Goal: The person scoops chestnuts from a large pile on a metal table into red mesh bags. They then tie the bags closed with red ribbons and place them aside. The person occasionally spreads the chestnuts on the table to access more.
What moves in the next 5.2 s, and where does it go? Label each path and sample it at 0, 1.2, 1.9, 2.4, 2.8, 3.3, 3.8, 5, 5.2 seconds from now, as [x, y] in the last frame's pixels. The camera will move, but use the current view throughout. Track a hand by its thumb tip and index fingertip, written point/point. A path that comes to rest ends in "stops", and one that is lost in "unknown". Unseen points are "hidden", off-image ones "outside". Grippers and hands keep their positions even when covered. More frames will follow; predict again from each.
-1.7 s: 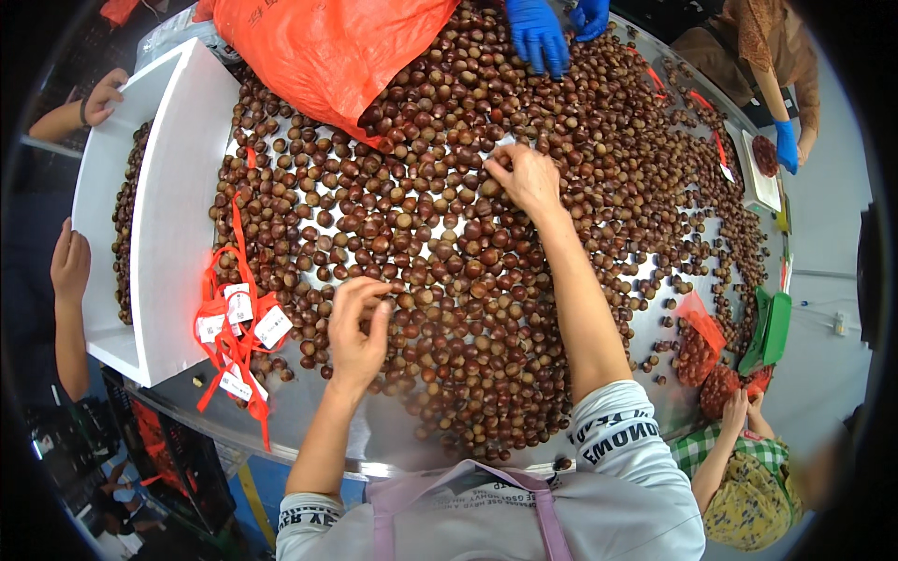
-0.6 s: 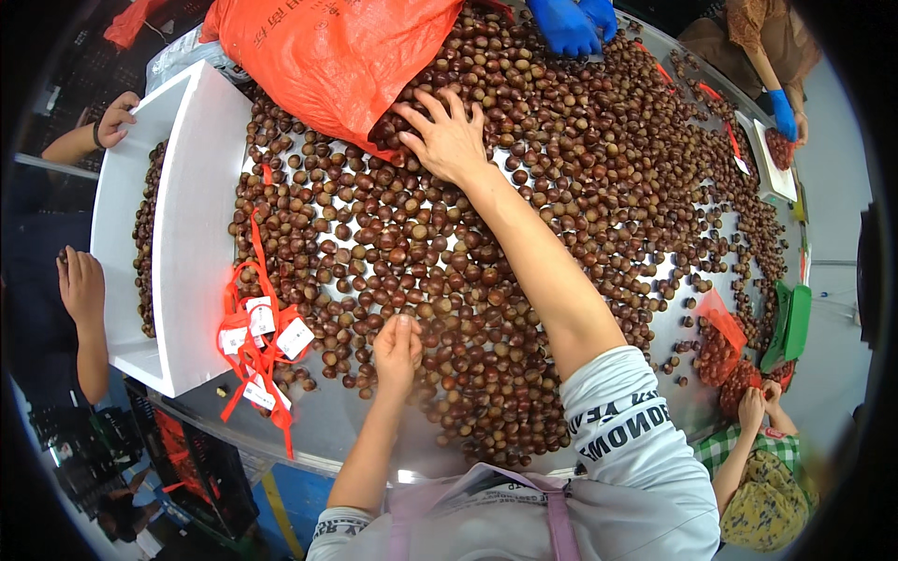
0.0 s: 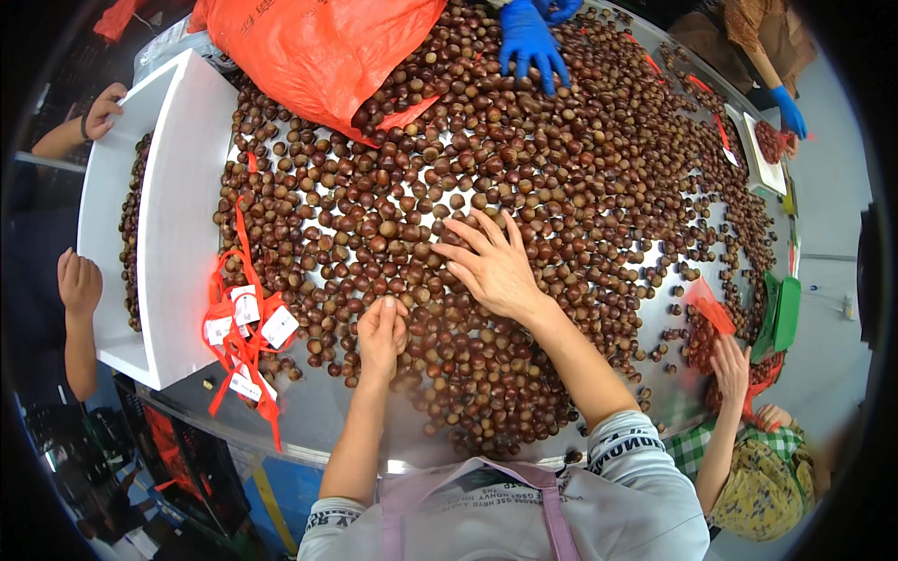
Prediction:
pile of chestnuts: [484, 238] [509, 229] [511, 232] [507, 233] [499, 230] [495, 230] [480, 244] [491, 247] [499, 246]
left hand: [387, 298]/[403, 313] [381, 298]/[395, 312] [381, 296]/[397, 311] [382, 296]/[398, 311] [388, 297]/[402, 310] [409, 306]/[422, 322] [412, 312]/[427, 325] [461, 370]/[463, 345] [447, 354]/[451, 342]
right hand: [456, 265]/[444, 245] [460, 130]/[469, 113] [483, 278]/[493, 268] [532, 155]/[536, 143] [516, 172]/[521, 167] [468, 215]/[470, 196] [515, 154]/[511, 142] [486, 224]/[482, 189] [417, 171]/[428, 142]

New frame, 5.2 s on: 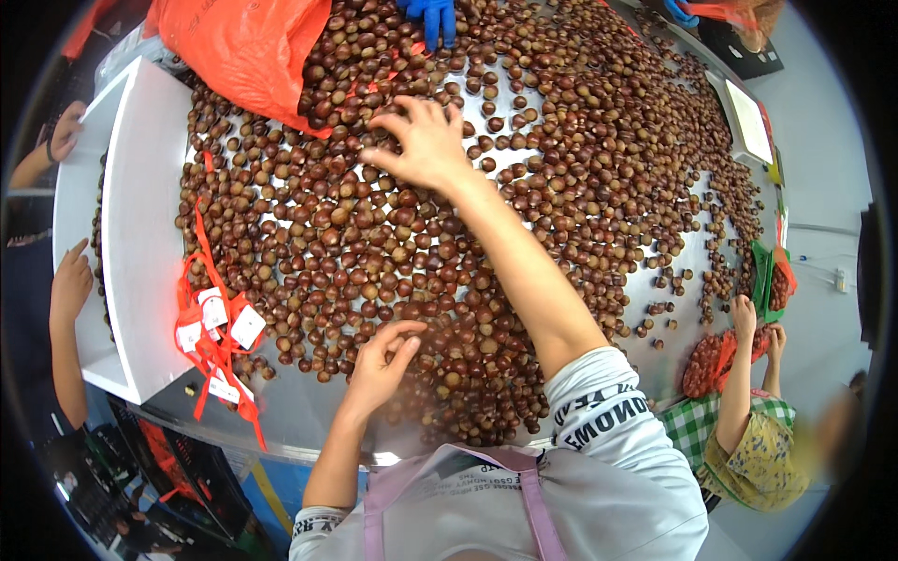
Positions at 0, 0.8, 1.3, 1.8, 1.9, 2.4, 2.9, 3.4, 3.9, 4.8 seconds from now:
pile of chestnuts: [463, 224] [423, 197] [429, 213] [422, 218] [418, 218] [415, 237] [418, 238] [417, 241] [432, 227] [415, 235]
left hand: [416, 341]/[420, 328] [374, 309]/[380, 302] [374, 309]/[380, 303] [372, 301]/[379, 296] [373, 301]/[379, 294] [326, 232]/[325, 218] [398, 231]/[393, 221] [441, 306]/[429, 279] [382, 312]/[389, 303] [371, 311]/[386, 301]
right hand: [370, 153]/[381, 121] [306, 53]/[310, 28] [308, 80]/[317, 66] [376, 211]/[368, 168] [390, 229]/[382, 186] [435, 287]/[423, 250] [399, 217]/[383, 198] [459, 298]/[441, 267] [327, 168]/[336, 144] [414, 181]/[398, 157]

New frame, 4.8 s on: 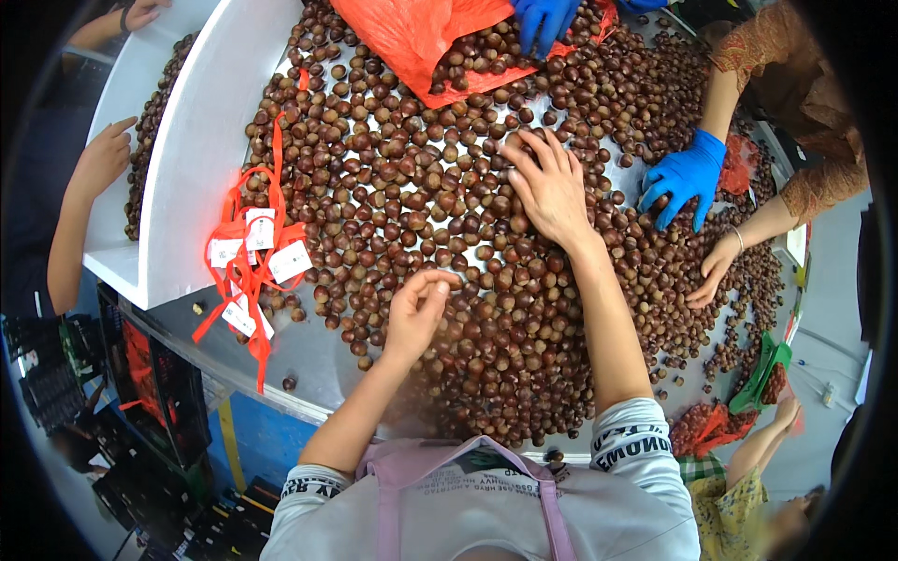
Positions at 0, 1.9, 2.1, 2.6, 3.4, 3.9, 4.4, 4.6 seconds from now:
pile of chestnuts: [498, 224] [535, 205] [533, 200] [529, 216] [505, 229] [508, 230] [504, 229] [496, 222]
left hand: [439, 282]/[453, 278] [469, 6]/outside outside [525, 91]/[515, 57] [506, 314]/[507, 266] [502, 322]/[504, 277] [501, 321]/[506, 277] [504, 324]/[508, 284]
right hand: [515, 174]/[508, 146] [517, 280]/[514, 254] [516, 283]/[513, 257] [517, 276]/[515, 253] [552, 183]/[555, 159] [547, 273]/[543, 250] [508, 151]/[518, 129] [502, 154]/[508, 134]

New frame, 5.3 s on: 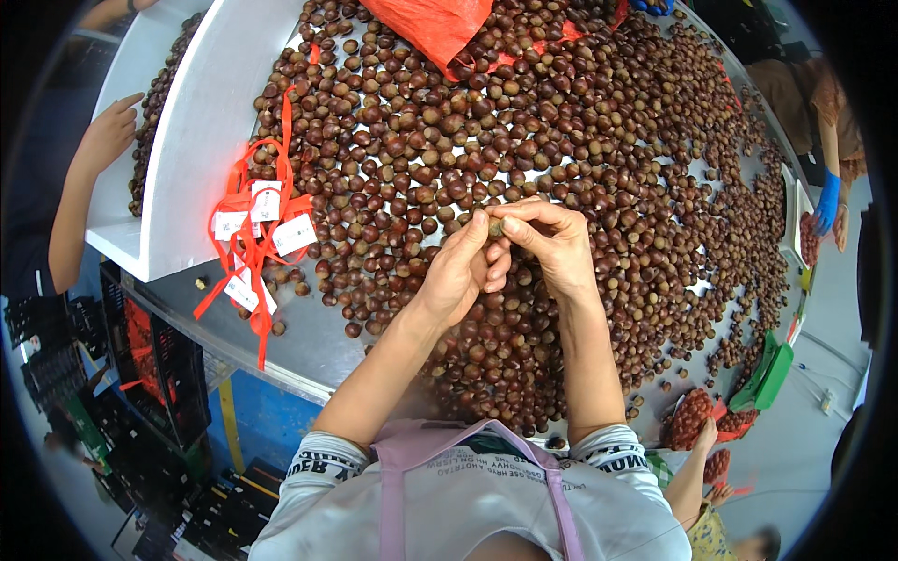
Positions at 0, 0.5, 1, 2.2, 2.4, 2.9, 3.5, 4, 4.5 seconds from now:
single brown chestnut: [495, 226] [498, 230] [181, 166] hidden hidden hidden hidden hidden hidden
pile of chestnuts: [505, 196] [505, 196] [505, 196] [534, 199] [532, 201] [521, 204] [522, 212] [542, 222] [529, 239]
left hand: [470, 210]/[505, 230] [477, 213]/[508, 234] [193, 165]/[196, 148] [466, 147]/[464, 109] [478, 176]/[482, 141] [488, 319]/[507, 273] [497, 370]/[511, 320] [497, 362]/[509, 314] [274, 270]/[257, 254]
right hand: [505, 223]/[498, 210] [509, 227]/[499, 212] [507, 221]/[498, 213] [517, 184]/[509, 157] [522, 254]/[517, 219] [545, 316]/[541, 283] [548, 332]/[544, 308] [554, 285]/[569, 252] [625, 352]/[627, 344]

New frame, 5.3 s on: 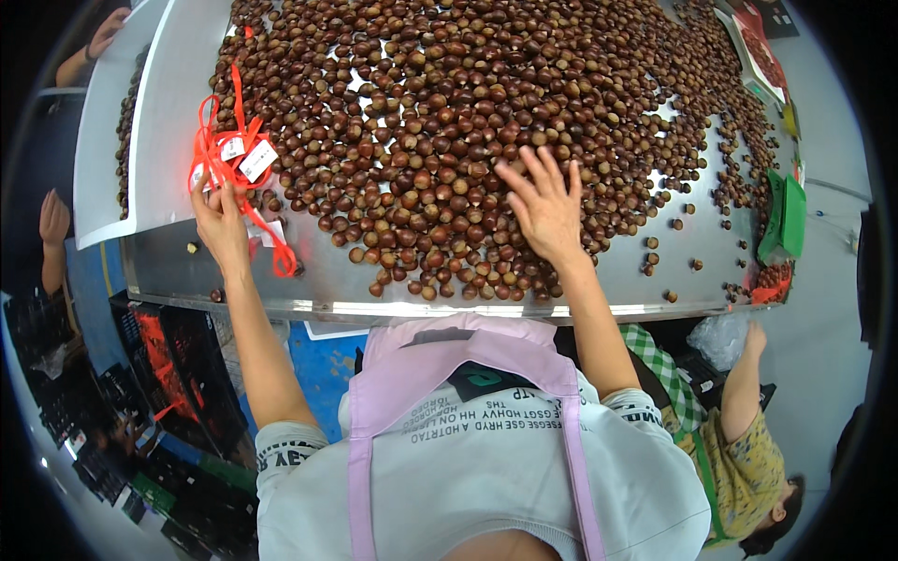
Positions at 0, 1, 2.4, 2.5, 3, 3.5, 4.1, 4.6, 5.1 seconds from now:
red mesh bag with white label: [222, 180] [401, 197] [401, 166] [403, 166] [420, 187] [454, 221] [455, 232] [457, 263] [518, 288]
left hand: [226, 182]/[219, 178] [341, 219]/[337, 213] [446, 232]/[439, 238] [442, 231]/[435, 239] [442, 227]/[435, 238] [433, 217]/[443, 222] [376, 212]/[392, 223] [438, 258]/[445, 260] [521, 278]/[525, 281]
right hand: [511, 195]/[504, 167] [611, 170]/[589, 174] [455, 247]/[453, 238] [456, 245]/[455, 239] [461, 229]/[460, 242] [463, 228]/[475, 262] [527, 195]/[521, 218] [507, 215]/[505, 240] [523, 278]/[519, 274]

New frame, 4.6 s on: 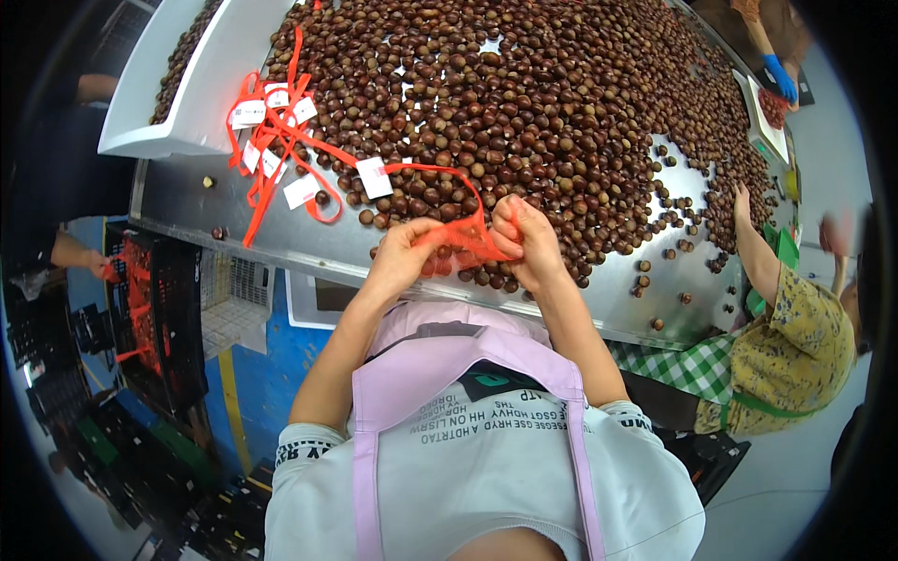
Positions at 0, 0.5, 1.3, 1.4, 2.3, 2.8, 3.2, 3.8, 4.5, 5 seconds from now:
red mesh bag with white label: [463, 236] [516, 269] [524, 282] [511, 288] [574, 287] [594, 330] [602, 326] [524, 333] [435, 284] [543, 291]
left hand: [445, 231]/[450, 237] [522, 256]/[525, 264] [482, 268]/[496, 265] [474, 260]/[488, 252] [558, 291]/[566, 290] [571, 314]/[591, 316] [588, 318]/[601, 318] [519, 317]/[531, 306] [423, 268]/[427, 251] [529, 301]/[528, 277]
right hand: [517, 196]/[512, 220] [522, 266]/[518, 264] [563, 273]/[560, 262] [536, 287]/[531, 270] [596, 258]/[592, 250] [623, 303]/[620, 297] [616, 300]/[602, 298] [578, 231]/[579, 212] [384, 236]/[390, 202] [553, 272]/[548, 265]

